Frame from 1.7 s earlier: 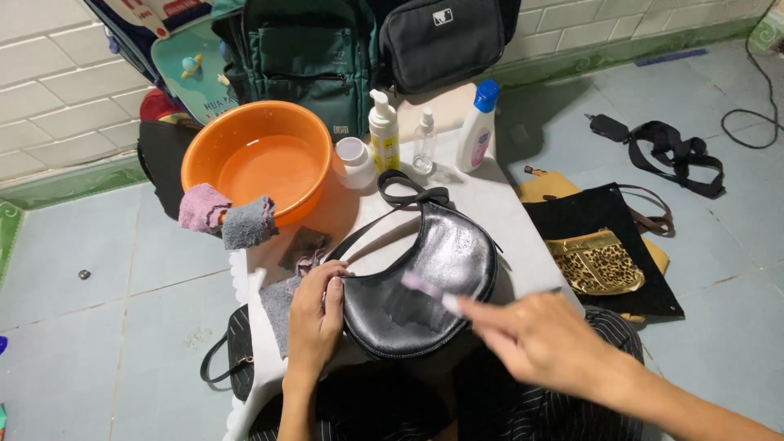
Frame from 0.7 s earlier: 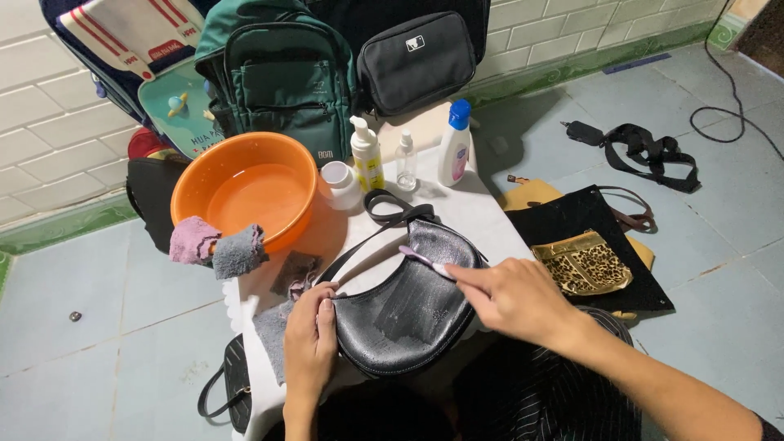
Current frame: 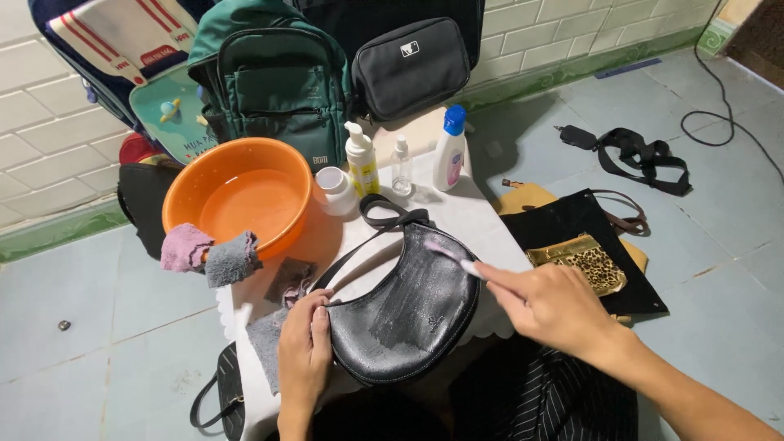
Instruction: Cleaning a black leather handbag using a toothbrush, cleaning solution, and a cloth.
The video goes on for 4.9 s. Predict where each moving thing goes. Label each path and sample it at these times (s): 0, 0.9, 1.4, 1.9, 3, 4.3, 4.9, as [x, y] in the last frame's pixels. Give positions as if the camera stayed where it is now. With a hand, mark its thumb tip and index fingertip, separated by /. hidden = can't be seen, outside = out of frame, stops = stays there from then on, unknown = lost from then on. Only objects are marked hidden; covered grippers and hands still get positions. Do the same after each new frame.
purple and white toothbrush: [472, 267] [491, 271] [485, 356] [422, 333] [486, 301] [482, 331] [491, 354]
right hand: [503, 283]/[486, 263] [521, 297]/[503, 272] [530, 376]/[501, 343] [458, 350]/[432, 334] [518, 326]/[496, 304] [525, 358]/[494, 332] [540, 373]/[511, 341]

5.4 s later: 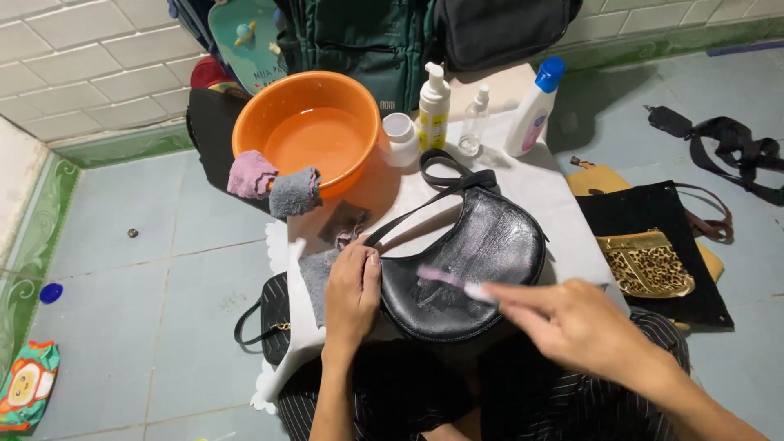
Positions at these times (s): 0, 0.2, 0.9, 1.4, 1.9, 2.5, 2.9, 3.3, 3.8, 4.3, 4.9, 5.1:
black leather handbag: [469, 269] [472, 271] [460, 272] [464, 273] [463, 274] [461, 277] [460, 276] [465, 277] [456, 274] [460, 277] [456, 277] [451, 276]
purple and white toothbrush: [478, 292] [478, 299] [510, 244] [552, 262] [562, 313] [532, 232] [503, 203] [582, 264] [523, 220] [572, 267] [588, 269] [553, 238]
right hand: [522, 292]/[495, 273] [519, 305]/[491, 291] [531, 288]/[502, 261] [578, 306]/[550, 280] [610, 353]/[576, 312] [561, 261]/[541, 238] [529, 224]/[517, 206] [618, 302]/[599, 266] [552, 246]/[536, 224] [611, 301]/[586, 265] [628, 309]/[598, 275] [589, 267]/[566, 242]

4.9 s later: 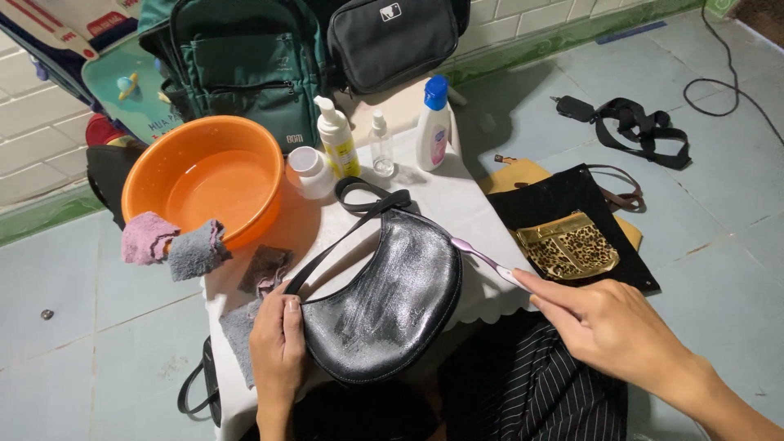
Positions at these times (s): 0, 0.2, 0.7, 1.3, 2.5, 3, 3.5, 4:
purple and white toothbrush: [506, 273] [472, 247] [500, 306] [501, 320] [440, 362] [417, 306] [415, 290] [427, 330]
left hand: [293, 305]/[301, 302] [290, 303]/[298, 292] [293, 302]/[299, 292] [292, 301]/[295, 287] [293, 306]/[297, 292] [298, 305]/[302, 302] stops
right hand: [546, 307]/[516, 278] [508, 271]/[485, 249] [543, 333]/[511, 296] [536, 368]/[510, 326] [492, 386]/[467, 349] [450, 335]/[434, 317] [450, 298]/[433, 282] [468, 321]/[437, 307]

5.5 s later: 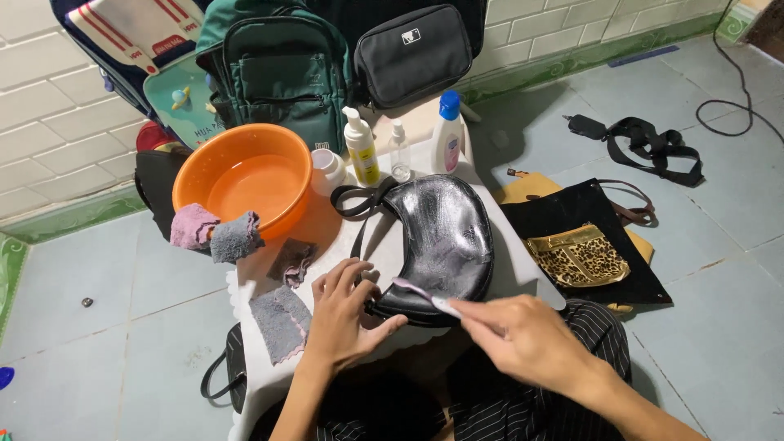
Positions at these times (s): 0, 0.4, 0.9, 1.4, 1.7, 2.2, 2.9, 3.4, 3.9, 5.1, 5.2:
purple and white toothbrush: [443, 305] [443, 293] [442, 280] [441, 297] [430, 324] [438, 314] [467, 309] [413, 373] [403, 368] [480, 345] [513, 319]
left hand: [408, 320]/[372, 301] [394, 311]/[373, 295] [387, 312]/[375, 305] [384, 316]/[380, 308] [383, 317]/[379, 308] [387, 325]/[379, 307] [393, 316]/[377, 312] stops
right hand: [480, 303]/[449, 280] [472, 320]/[453, 297] [471, 296]/[455, 283] [467, 330]/[448, 303] [464, 357]/[446, 319] [465, 357]/[445, 320] [485, 360]/[473, 320] [404, 402]/[403, 413] [413, 387]/[397, 399] [499, 368]/[478, 371] [531, 348]/[513, 325]

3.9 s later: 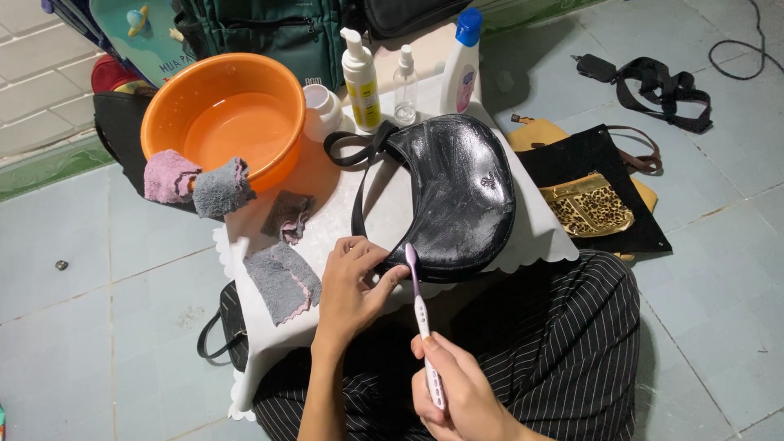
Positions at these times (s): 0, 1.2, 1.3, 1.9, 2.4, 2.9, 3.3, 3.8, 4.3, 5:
black leather handbag: [456, 200] [459, 198] [456, 198] [459, 198] [460, 197] [459, 194] [459, 193] [457, 195] [457, 198] [438, 222]
purple and white toothbrush: [423, 321] [499, 296] [536, 269] [540, 227] [536, 257] [535, 268] [527, 258] [511, 253] [591, 231] [533, 294]
left hand: [405, 271]/[393, 261] [407, 269]/[392, 264] [408, 268]/[393, 263] [409, 271]/[394, 267] [414, 268]/[395, 265] [410, 267]/[394, 261] [414, 266]/[393, 262] [437, 267]/[393, 264] [434, 305]/[393, 279] [438, 291]/[456, 293]
right hand: [434, 340]/[418, 352] [520, 319]/[497, 322] [555, 298]/[535, 275] [570, 276]/[529, 238] [579, 298]/[542, 251] [571, 310]/[539, 258] [557, 303]/[530, 256] [529, 304]/[504, 260] [597, 266]/[583, 228] [561, 328]/[536, 285]

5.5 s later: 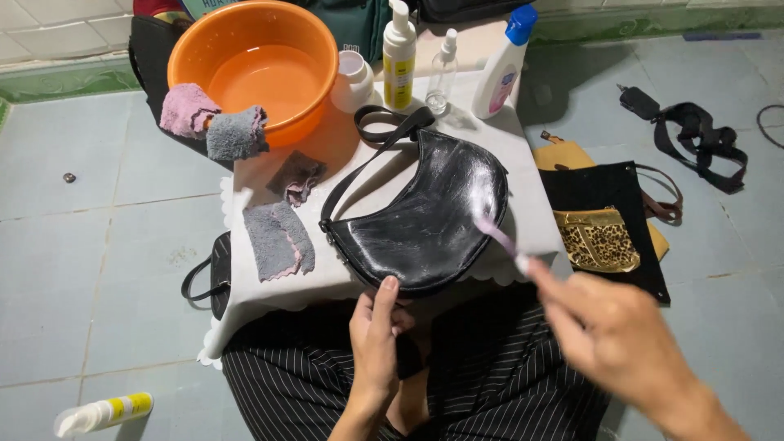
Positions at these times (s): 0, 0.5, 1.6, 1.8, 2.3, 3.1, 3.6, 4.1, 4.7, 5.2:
purple and white toothbrush: [523, 262] [539, 248] [536, 233] [525, 250] [543, 251] [516, 231] [511, 223] [497, 213] [462, 230] [479, 237]
left hand: [387, 284]/[401, 294] [385, 292]/[372, 292] [400, 295]/[352, 191] [399, 294]/[350, 192] [398, 295]/[353, 198] [399, 294]/[353, 200] stops
right hand: [548, 315]/[516, 274] [553, 300]/[532, 260] [554, 300]/[520, 250] [570, 301]/[533, 257] [572, 282]/[576, 261] [542, 260]/[537, 247] [534, 251]/[528, 239] [514, 245]/[513, 234] [493, 241]/[487, 232] [511, 241]/[503, 231]

